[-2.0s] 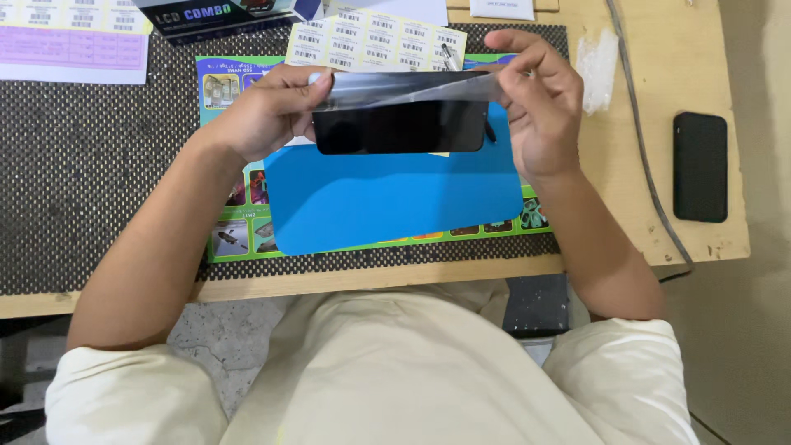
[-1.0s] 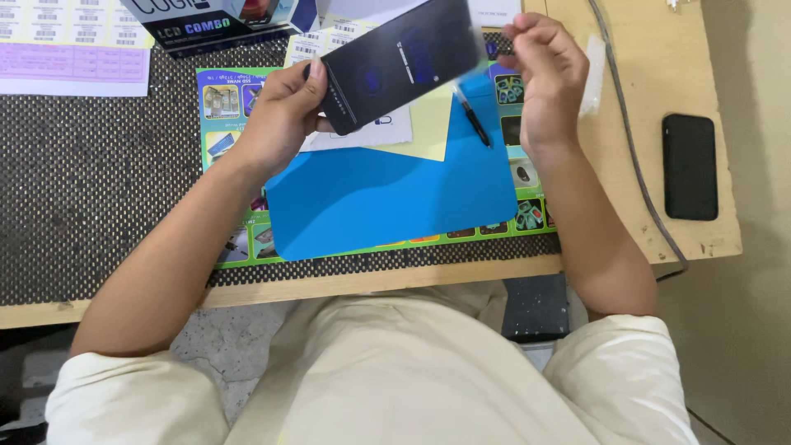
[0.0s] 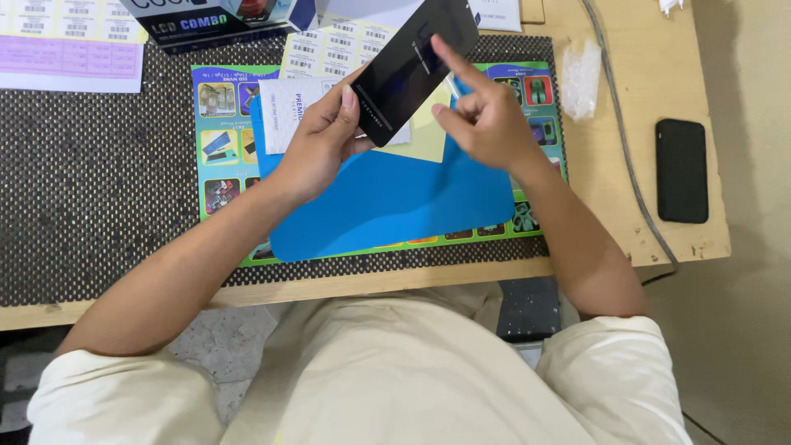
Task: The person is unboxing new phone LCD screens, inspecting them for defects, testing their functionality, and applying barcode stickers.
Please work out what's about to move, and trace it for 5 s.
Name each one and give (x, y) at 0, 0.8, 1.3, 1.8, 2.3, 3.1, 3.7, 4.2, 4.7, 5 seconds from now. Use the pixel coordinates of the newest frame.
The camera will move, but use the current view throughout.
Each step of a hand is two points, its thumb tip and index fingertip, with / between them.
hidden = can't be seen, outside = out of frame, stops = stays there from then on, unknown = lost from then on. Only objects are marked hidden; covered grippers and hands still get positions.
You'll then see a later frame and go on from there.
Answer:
phone LCD screen: (414, 67) (367, 35) (387, 32) (407, 16) (427, 48) (434, 63) (423, 85) (395, 121) (366, 95) (350, 87)
left hand: (352, 95)/(378, 62) (297, 70)/(321, 18) (309, 80)/(336, 31) (339, 93)/(352, 41) (392, 135)/(385, 93) (398, 140)/(405, 89) (391, 124)/(390, 90) (347, 82)/(376, 126) (354, 108)/(401, 78) (313, 76)/(377, 76)
right hand: (437, 109)/(439, 40) (358, 199)/(355, 185) (370, 250)/(348, 258) (445, 111)/(431, 86) (424, 120)/(419, 117) (443, 100)/(431, 108) (440, 105)/(437, 124) (431, 129)/(429, 146) (389, 170)/(378, 124) (404, 158)/(397, 137)

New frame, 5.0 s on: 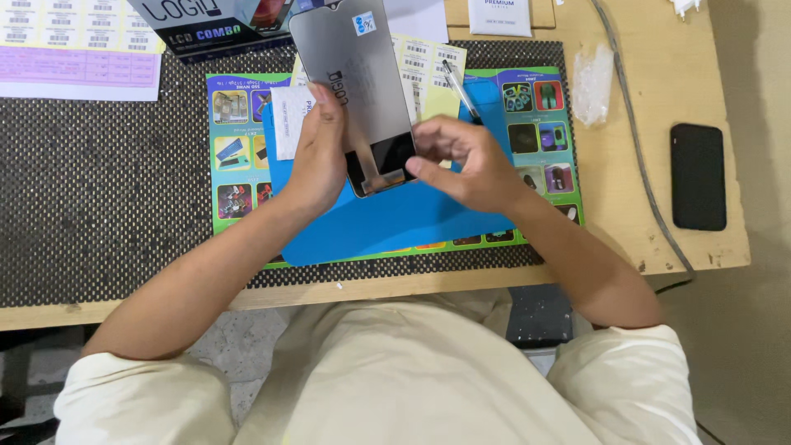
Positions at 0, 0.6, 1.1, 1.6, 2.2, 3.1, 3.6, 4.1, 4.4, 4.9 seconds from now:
phone LCD screen: (358, 94) (432, 60) (424, 62) (418, 66) (510, 13) (428, 47) (379, 83) (366, 97) (352, 85) (341, 73)
black and clear pen: (461, 94) (461, 94) (461, 94) (461, 94) (461, 94) (461, 94) (461, 94) (488, 83) (492, 74) (492, 74)
left hand: (322, 85)/(385, 83) (422, 162)/(414, 178) (410, 159)/(437, 167) (423, 164)/(424, 148) (424, 168)/(430, 127) (424, 192)/(426, 163) (360, 104)/(360, 67) (350, 103)/(348, 81) (334, 96)/(332, 68) (330, 88)/(320, 60)
right hand: (411, 164)/(405, 143) (448, 126)/(460, 142) (453, 121)/(451, 131) (442, 132)/(431, 133) (514, 65)/(516, 77) (449, 114)/(440, 117) (413, 161)/(410, 156) (480, 90)/(489, 64) (422, 129)/(424, 102) (435, 115)/(439, 110)

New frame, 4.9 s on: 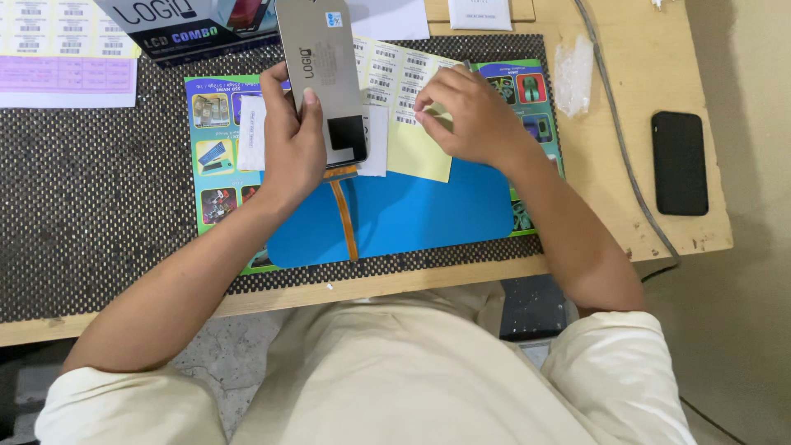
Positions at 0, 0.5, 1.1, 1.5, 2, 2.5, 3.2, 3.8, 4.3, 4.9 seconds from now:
phone LCD screen: (321, 77) (347, 86) (328, 81) (347, 88) (363, 102) (399, 113) (385, 120) (379, 143) (361, 153) (375, 164)
black and clear pen: (468, 67) (468, 67) (468, 67) (468, 67) (468, 67) (468, 67) (468, 67) (468, 67) (477, 107) (441, 144)
small white barcode sticker: hidden (407, 108) (408, 107) (409, 110) (440, 108) (414, 143) (387, 143) (387, 156) (364, 160) (373, 162)
left hand: (311, 92)/(300, 65) (333, 108)/(326, 77) (318, 100)/(306, 74) (334, 112)/(327, 81) (350, 120)/(343, 88) (386, 152)/(381, 100) (400, 157)/(367, 105) (358, 113)/(348, 79) (338, 135)/(303, 108) (374, 170)/(351, 124)
right hand: (419, 115)/(423, 110) (412, 112)/(399, 107) (411, 112)/(402, 106) (410, 112)/(399, 110) (442, 116)/(439, 108) (418, 144)/(424, 105) (403, 130)/(408, 124) (404, 136)/(401, 118) (479, 139)/(484, 102) (385, 152)/(401, 153)

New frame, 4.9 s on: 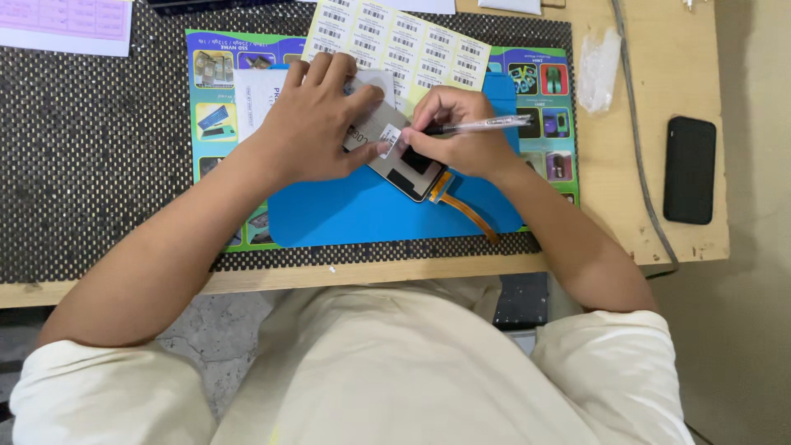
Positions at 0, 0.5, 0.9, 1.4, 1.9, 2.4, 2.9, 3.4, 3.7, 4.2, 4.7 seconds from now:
phone LCD screen: (389, 142) (386, 144) (386, 142) (388, 140) (387, 141) (387, 141) (399, 136) (473, 120) (503, 41) (476, 40) (384, 84)
white LOGIQ padded sleeve: (309, 108) (309, 108) (309, 108) (309, 108) (309, 108) (309, 108) (309, 108) (326, 106) (315, 100) (329, 94) (323, 92)
black and clear pen: (476, 126) (466, 113) (462, 113) (463, 110) (466, 112) (469, 113) (448, 79) (482, 105) stops
small white barcode sticker: (388, 140) (386, 141) (386, 141) (388, 140) (387, 140) (385, 140) (398, 141) (478, 134) (500, 49) (470, 57) hidden
left hand: (388, 148)/(368, 96) (379, 145)/(375, 98) (380, 146)/(376, 96) (380, 147)/(375, 96) (380, 146)/(375, 94) (381, 172)/(375, 81) (386, 171)/(395, 73) (392, 159)/(378, 33) (382, 132)/(368, 60) (411, 121)/(368, 25) (408, 125)/(385, 39)
right hand: (403, 131)/(419, 133) (399, 112)/(418, 127) (397, 109)/(414, 125) (400, 109)/(417, 126) (402, 107)/(416, 124) (403, 106)/(422, 126) (446, 87)/(456, 71) (493, 87)/outside (547, 43)/outside (517, 59)/(561, 17) (432, 98)/(440, 87)

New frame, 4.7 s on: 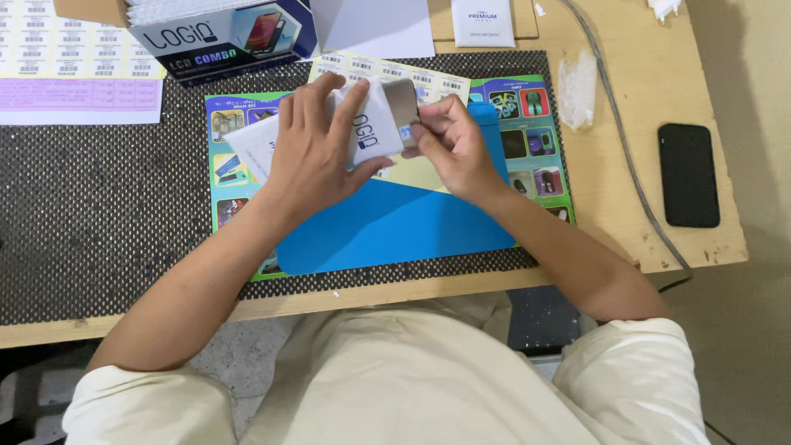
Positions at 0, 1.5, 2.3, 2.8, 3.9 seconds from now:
phone LCD screen: (371, 124) (483, 46) hidden hidden hidden
white LOGIQ padded sleeve: (315, 136) (326, 121) (361, 127) outside hidden
white LOGIQ padded sleeve: (482, 20) (482, 20) (482, 20) (482, 20) outside
left hand: (395, 157)/(363, 87) (391, 154)/(351, 68) (363, 128)/(337, 59) outside (352, 105)/(348, 60)
right hand: (414, 131)/(422, 121) (569, 46)/(569, 24) (417, 136)/(418, 111) (448, 100)/(447, 79) (500, 16)/(514, 6)

